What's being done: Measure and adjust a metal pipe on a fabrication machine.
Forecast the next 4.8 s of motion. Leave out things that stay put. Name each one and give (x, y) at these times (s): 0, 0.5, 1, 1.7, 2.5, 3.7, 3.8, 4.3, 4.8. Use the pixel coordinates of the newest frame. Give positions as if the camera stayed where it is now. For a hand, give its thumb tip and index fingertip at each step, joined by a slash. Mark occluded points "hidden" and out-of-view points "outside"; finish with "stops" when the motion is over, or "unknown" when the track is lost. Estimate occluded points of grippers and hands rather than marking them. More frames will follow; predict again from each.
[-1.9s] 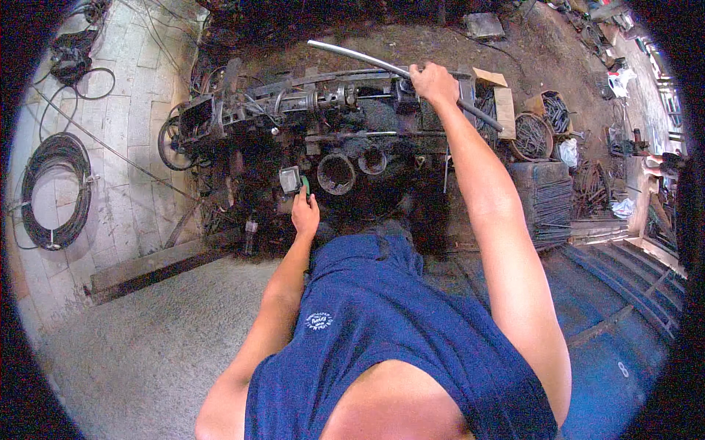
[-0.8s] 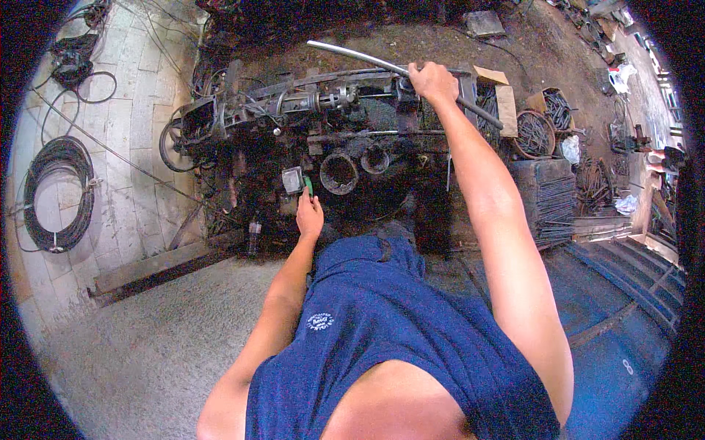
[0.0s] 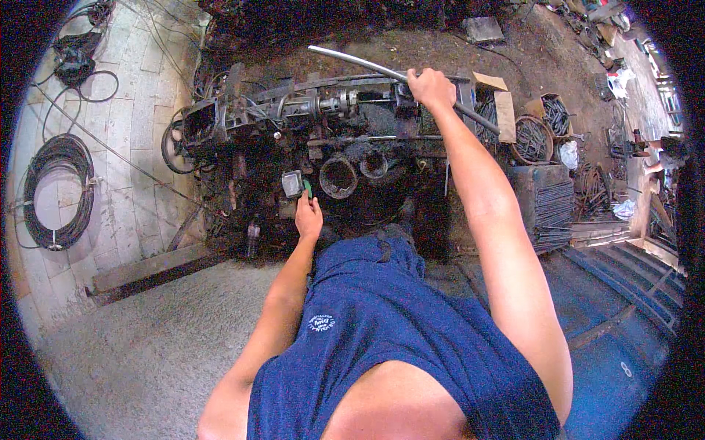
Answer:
small pink-handled brush: hidden hidden hidden (454, 145) (371, 114) (438, 171) (450, 173) (457, 148) hidden
right hand: (413, 70)/(426, 82) (410, 70)/(424, 80) (416, 92)/(426, 74) (452, 157)/(460, 156) (375, 127)/(368, 138) (444, 189)/(439, 195) (453, 189)/(451, 193) (457, 158)/(473, 158) (389, 64)/(397, 56)

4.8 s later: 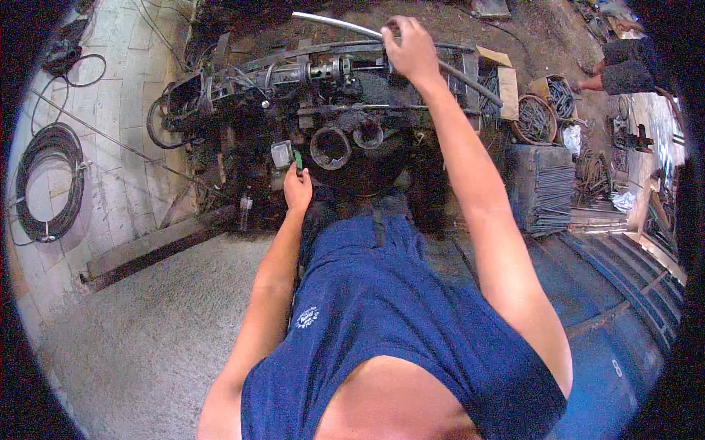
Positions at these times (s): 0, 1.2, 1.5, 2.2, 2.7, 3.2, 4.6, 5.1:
right hand: (385, 28)/(394, 20) (390, 28)/(403, 27) (388, 30)/(404, 34) (386, 31)/(401, 38) stops

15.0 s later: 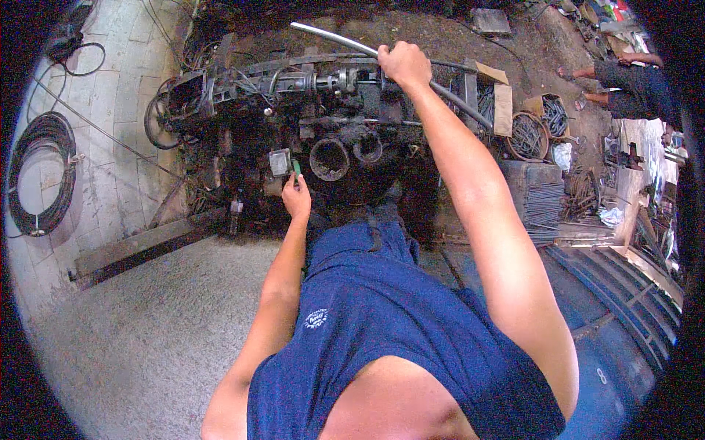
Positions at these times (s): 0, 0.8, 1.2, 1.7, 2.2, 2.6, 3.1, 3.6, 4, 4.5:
thin metal rod: hidden hidden hidden hidden hidden hidden (450, 144) (416, 163) (313, 200) (119, 164)
left hand: (301, 175)/(294, 173) (301, 175)/(294, 171) (301, 175)/(293, 171) (301, 176)/(293, 173) (308, 191)/(303, 189) (315, 187)/(301, 194) (301, 212)/(291, 208) (264, 197)/(261, 194) (217, 182)/(217, 179) (154, 127)/(154, 129)
right hand: (383, 47)/(399, 56) (383, 47)/(399, 56) (382, 47)/(397, 56) (383, 46)/(398, 55) (383, 48)/(397, 57) (390, 46)/(399, 32) (430, 166)/(446, 166) (429, 175)/(421, 178) (380, 220)/(377, 223) (210, 132)/(211, 144)

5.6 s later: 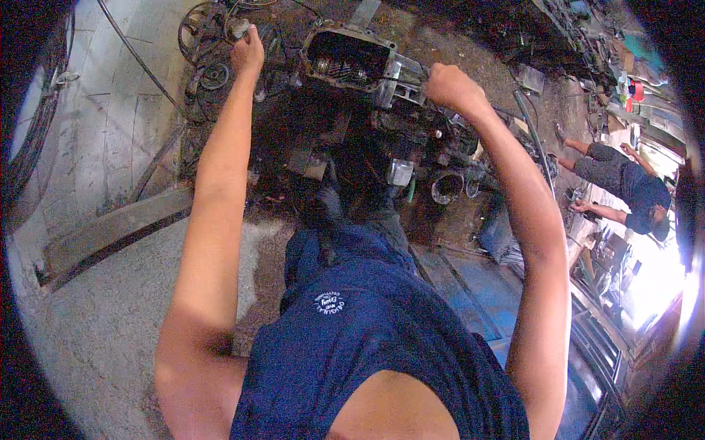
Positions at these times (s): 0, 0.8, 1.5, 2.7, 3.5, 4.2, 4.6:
thin metal rod: (424, 85) (406, 71) (443, 92) (489, 211) (503, 183) hidden hidden
black spoked pulley wheel: (268, 55) (247, 58) (291, 46) (279, 65) stops
left hand: (253, 26)/(255, 41) (229, 27)/(225, 47) (226, 59)/(242, 69) (360, 195)/(351, 190) (412, 185)/(401, 179) (407, 181)/(402, 173) (410, 179)/(403, 172)
right hand: (433, 85)/(435, 81) (403, 76)/(415, 66) (409, 89)/(427, 93) (486, 226)/(485, 226) (502, 195)/(504, 194) (536, 143)/(529, 143) (535, 137)/(529, 138)

